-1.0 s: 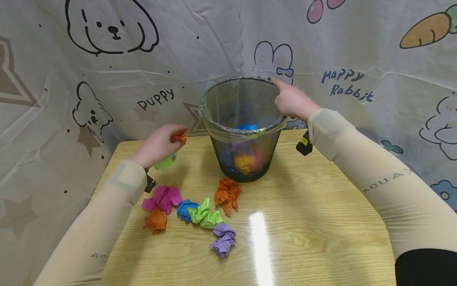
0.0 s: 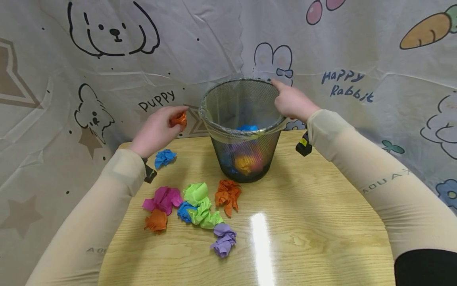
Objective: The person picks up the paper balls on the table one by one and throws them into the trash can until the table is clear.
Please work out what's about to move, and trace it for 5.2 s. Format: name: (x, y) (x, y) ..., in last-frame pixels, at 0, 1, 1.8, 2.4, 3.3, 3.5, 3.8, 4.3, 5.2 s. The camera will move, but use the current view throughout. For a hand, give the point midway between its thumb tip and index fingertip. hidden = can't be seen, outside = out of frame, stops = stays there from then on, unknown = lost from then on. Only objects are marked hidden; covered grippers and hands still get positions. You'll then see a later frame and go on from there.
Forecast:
small crumpled orange paper ball: (179, 120) (201, 91) (230, 103) (231, 129) stops
left hand: (182, 118) (205, 88) (233, 100) (230, 95) (187, 100) (181, 110) (175, 125) (172, 145) (173, 158)

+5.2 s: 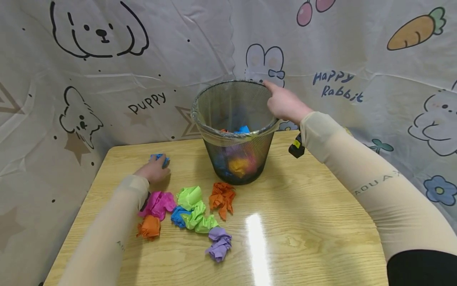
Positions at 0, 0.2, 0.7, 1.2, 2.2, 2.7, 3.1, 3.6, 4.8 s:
crumpled blue paper ball: (161, 160) (162, 161) (174, 166) (181, 168) (179, 170) (175, 156) (169, 139) (172, 113) (219, 103)
left hand: (166, 161) (167, 162) (176, 166) (182, 163) (179, 169) (175, 155) (171, 138) (173, 114) (219, 105)

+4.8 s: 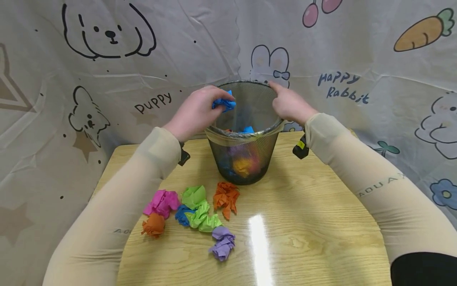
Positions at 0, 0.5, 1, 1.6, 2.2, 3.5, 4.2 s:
crumpled blue paper ball: (224, 103) (228, 109) (231, 154) stops
left hand: (224, 105) (228, 109) (230, 101) (199, 94) (177, 115) (198, 194) (200, 192)

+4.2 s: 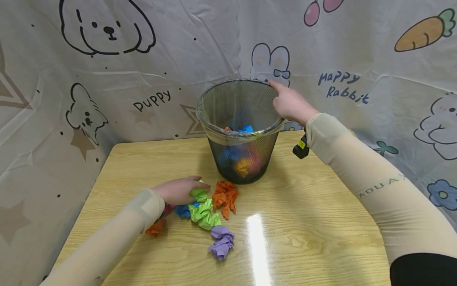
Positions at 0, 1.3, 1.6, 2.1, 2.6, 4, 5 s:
crumpled lime green paper ball: (199, 193) (191, 174) (188, 167) (181, 150) (171, 132) (187, 87) (236, 102)
left hand: (199, 191) (191, 173) (186, 166) (179, 151) (170, 134) (186, 90) (232, 105)

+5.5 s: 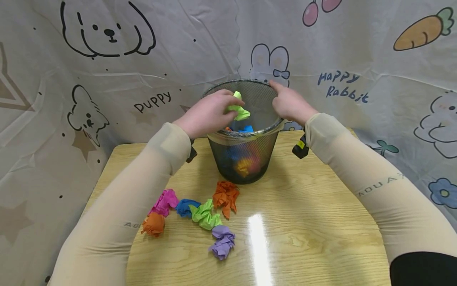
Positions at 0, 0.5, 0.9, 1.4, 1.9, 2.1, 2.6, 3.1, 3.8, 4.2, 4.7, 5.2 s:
crumpled lime green paper ball: (239, 109) (257, 145) stops
large crumpled orange paper ball: (226, 197) (226, 197) (226, 197) (226, 197) (226, 197) (226, 197) (226, 197) (230, 201) (232, 205) (233, 205) (237, 199) (241, 193)
left hand: (236, 111) (241, 103) (219, 95) (191, 105) (182, 137) (194, 156) (221, 186) (231, 200) (230, 206) (227, 206) (232, 199) (235, 196)

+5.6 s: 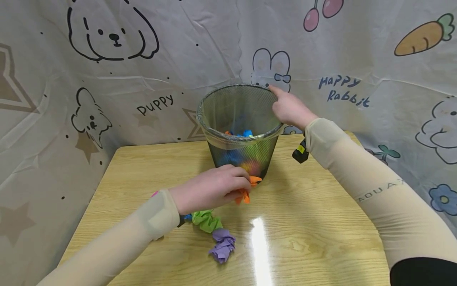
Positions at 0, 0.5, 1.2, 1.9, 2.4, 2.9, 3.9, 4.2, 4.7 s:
large crumpled orange paper ball: (246, 189) (260, 176) (261, 144) (232, 108) (231, 110) (234, 115) (239, 132) stops
left hand: (241, 194) (253, 181) (252, 150) (232, 115) (232, 116) (233, 118) (246, 124) (256, 141) (263, 184)

